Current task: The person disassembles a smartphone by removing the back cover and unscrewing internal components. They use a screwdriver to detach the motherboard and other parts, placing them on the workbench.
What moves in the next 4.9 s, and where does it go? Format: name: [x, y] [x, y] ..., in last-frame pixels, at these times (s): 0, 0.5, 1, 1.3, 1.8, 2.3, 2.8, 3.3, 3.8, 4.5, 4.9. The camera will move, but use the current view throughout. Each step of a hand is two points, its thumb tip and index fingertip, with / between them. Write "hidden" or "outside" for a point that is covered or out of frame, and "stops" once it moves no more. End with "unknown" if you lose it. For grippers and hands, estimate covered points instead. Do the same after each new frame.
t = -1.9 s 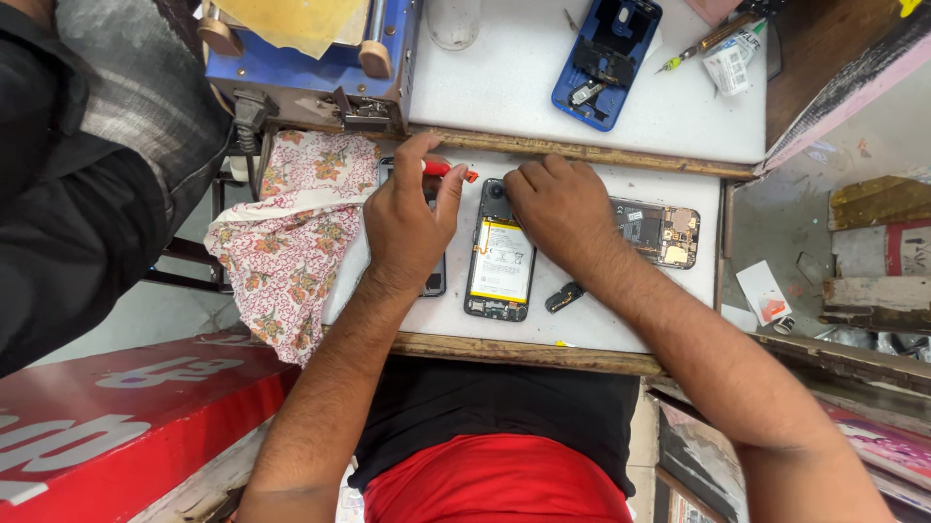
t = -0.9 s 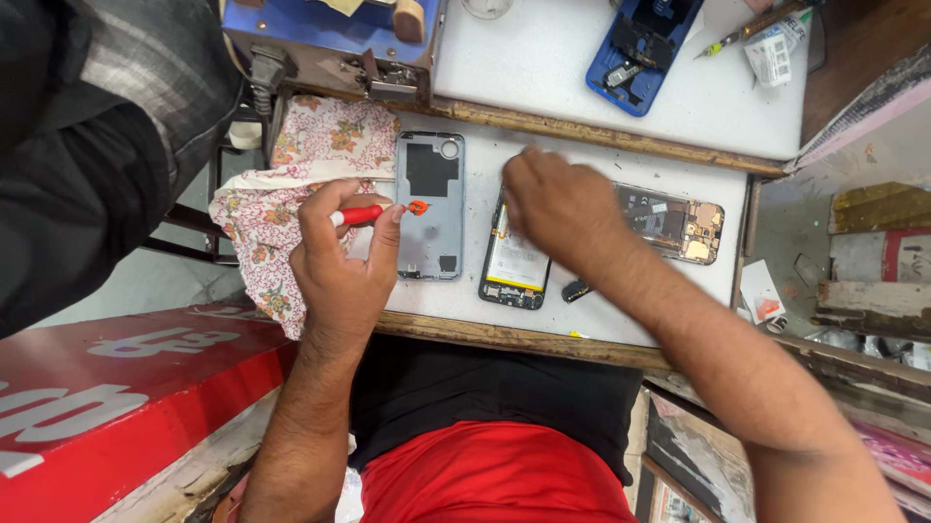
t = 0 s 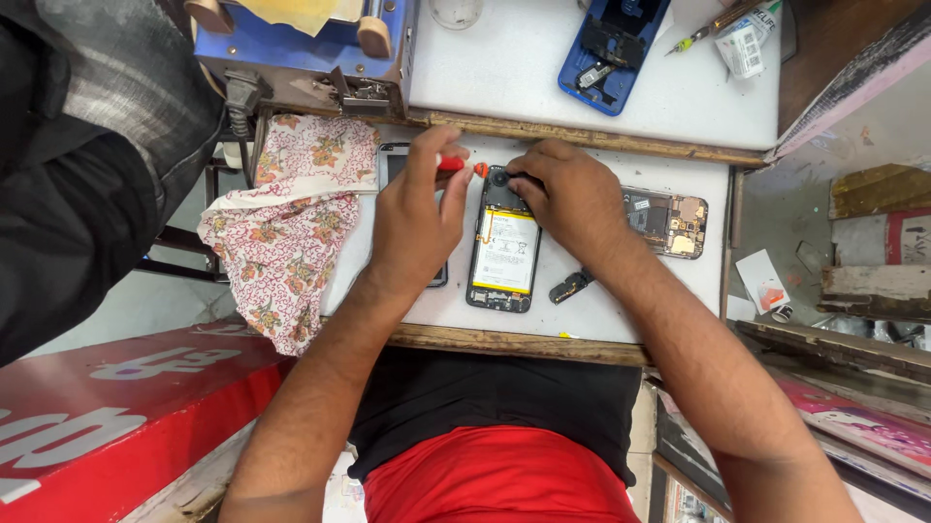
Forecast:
red precision screwdriver: [452, 164] [467, 154] hidden hidden hidden [494, 140] hidden hidden hidden hidden [446, 154]
left hand: [467, 174]/[450, 133] [477, 164]/[468, 118] [504, 150]/[515, 113] [508, 149]/[509, 114] [502, 148]/[510, 102] [497, 145]/[497, 107] [502, 148]/[500, 115] [510, 149]/[501, 107] [510, 148]/[495, 105] [509, 155]/[503, 109] [475, 158]/[443, 118]
right hand: [514, 184]/[515, 170] [515, 179]/[521, 175] [527, 186]/[521, 174] [517, 188]/[517, 180] [524, 182]/[523, 178] [518, 180]/[520, 170] [512, 178]/[520, 169] [525, 173]/[530, 168] [527, 170]/[545, 169] [525, 176]/[535, 172] [508, 188]/[512, 178]

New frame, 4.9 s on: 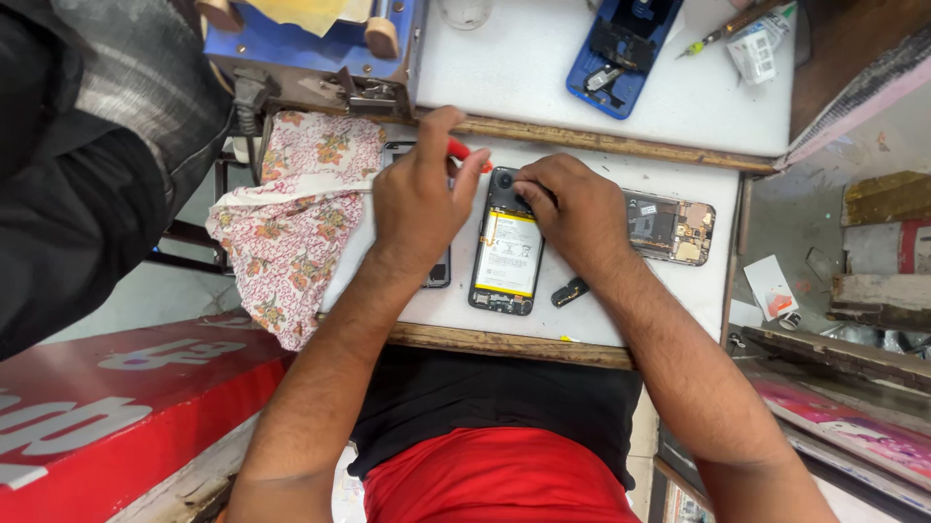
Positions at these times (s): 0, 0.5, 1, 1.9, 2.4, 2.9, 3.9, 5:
red precision screwdriver: [460, 151] [460, 154] [420, 166] [384, 223] [381, 221] [380, 219] [364, 226] [508, 170]
left hand: [487, 157]/[458, 115] [484, 159]/[455, 123] [446, 167]/[407, 140] [407, 218]/[367, 201] [403, 216]/[364, 196] [402, 215]/[364, 195] [387, 219]/[338, 194] [523, 186]/[513, 129]
right hand: [518, 188]/[523, 179] [517, 182]/[521, 173] [499, 197]/[508, 188] [501, 174]/[513, 169] [501, 172]/[514, 162] [500, 176]/[509, 172] [472, 235]/[472, 219] [571, 258]/[558, 238]

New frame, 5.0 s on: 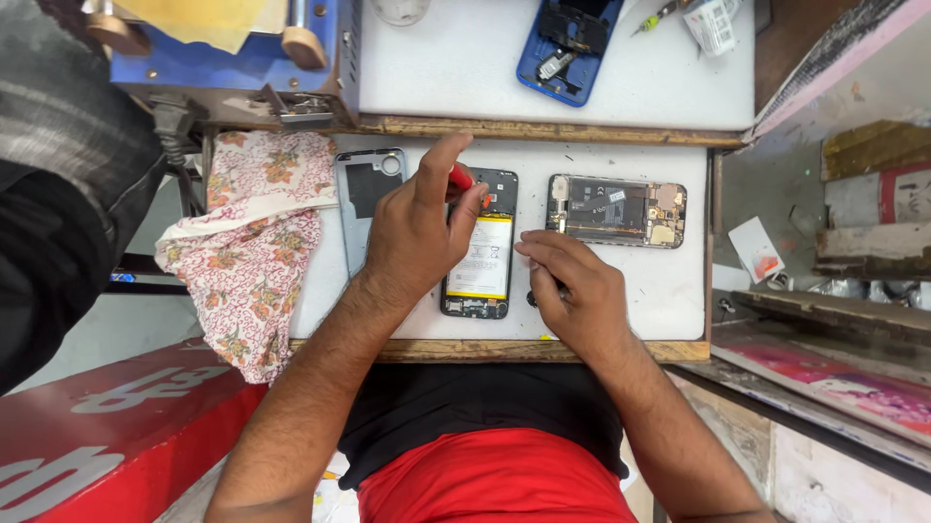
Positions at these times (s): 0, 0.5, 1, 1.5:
red precision screwdriver: [463, 179] [480, 184] [478, 194] [477, 196]
left hand: [481, 192]/[461, 137] [499, 199]/[482, 146] [498, 202]/[484, 154] [496, 205]/[480, 157]
right hand: [539, 263]/[523, 244] [583, 249]/[573, 234] [608, 240]/[599, 231] [612, 241]/[604, 233]

